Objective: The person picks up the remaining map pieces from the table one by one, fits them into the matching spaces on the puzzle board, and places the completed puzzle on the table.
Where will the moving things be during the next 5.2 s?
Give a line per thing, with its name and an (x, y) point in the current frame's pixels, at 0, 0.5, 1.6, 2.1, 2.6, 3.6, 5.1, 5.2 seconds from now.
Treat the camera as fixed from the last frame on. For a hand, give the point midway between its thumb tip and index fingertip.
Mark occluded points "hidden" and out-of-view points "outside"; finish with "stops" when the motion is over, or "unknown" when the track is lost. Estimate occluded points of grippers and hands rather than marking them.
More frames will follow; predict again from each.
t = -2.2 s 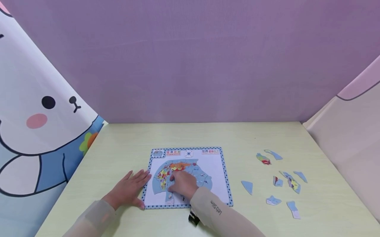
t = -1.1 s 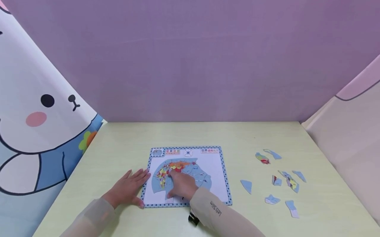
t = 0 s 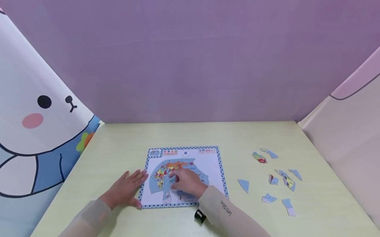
right hand: (168, 185) (168, 189) (191, 186) (204, 183) (219, 178) (239, 180) (240, 185) (240, 185)

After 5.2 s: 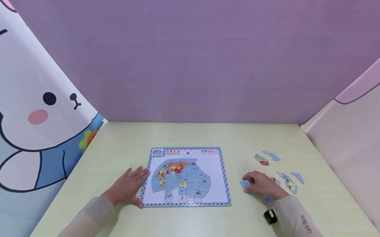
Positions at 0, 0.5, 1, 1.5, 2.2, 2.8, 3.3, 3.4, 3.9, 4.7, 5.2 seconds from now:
light blue triangular puzzle piece: (246, 185) (246, 186) (245, 186) (245, 187) (243, 186) (233, 181) (228, 182) (228, 182) (224, 181) (218, 180) (215, 182)
right hand: (242, 187) (243, 188) (242, 187) (243, 187) (241, 184) (232, 178) (228, 179) (227, 179) (224, 178) (218, 177) (214, 178)

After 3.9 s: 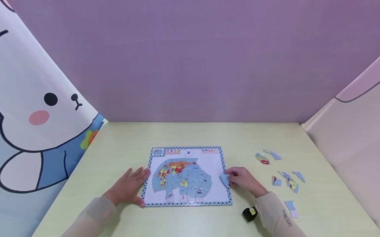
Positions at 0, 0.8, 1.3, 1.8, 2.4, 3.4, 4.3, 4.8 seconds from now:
light blue triangular puzzle piece: (225, 180) (219, 179) (216, 180) (209, 179) (204, 180) (188, 181) (169, 186) (163, 189)
right hand: (225, 177) (219, 176) (215, 177) (209, 176) (203, 177) (187, 179) (167, 184) (161, 186)

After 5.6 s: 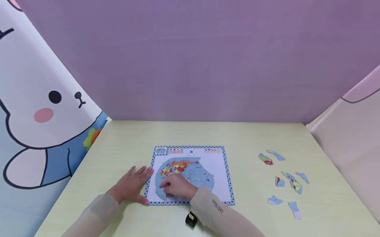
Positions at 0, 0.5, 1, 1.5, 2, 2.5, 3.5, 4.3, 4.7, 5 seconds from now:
right hand: (160, 191) (161, 192) (161, 191) (161, 192) (161, 193) (160, 196) (160, 194) (175, 187) (187, 184) (191, 185)

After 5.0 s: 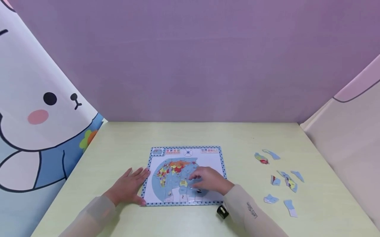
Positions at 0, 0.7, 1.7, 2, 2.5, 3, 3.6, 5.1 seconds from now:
right hand: (189, 185) (197, 189) (214, 189) (221, 189) (228, 190) (237, 193) (255, 197) (287, 203)

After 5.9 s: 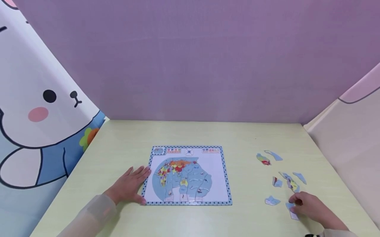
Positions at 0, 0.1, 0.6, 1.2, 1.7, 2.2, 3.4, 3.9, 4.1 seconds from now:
blue puzzle piece with white end: (292, 211) (292, 211) (292, 212) (289, 210) (284, 204) (275, 197) (245, 188) (230, 187) (225, 187)
right hand: (288, 206) (288, 207) (289, 208) (284, 206) (282, 201) (274, 194) (245, 185) (229, 184) (224, 183)

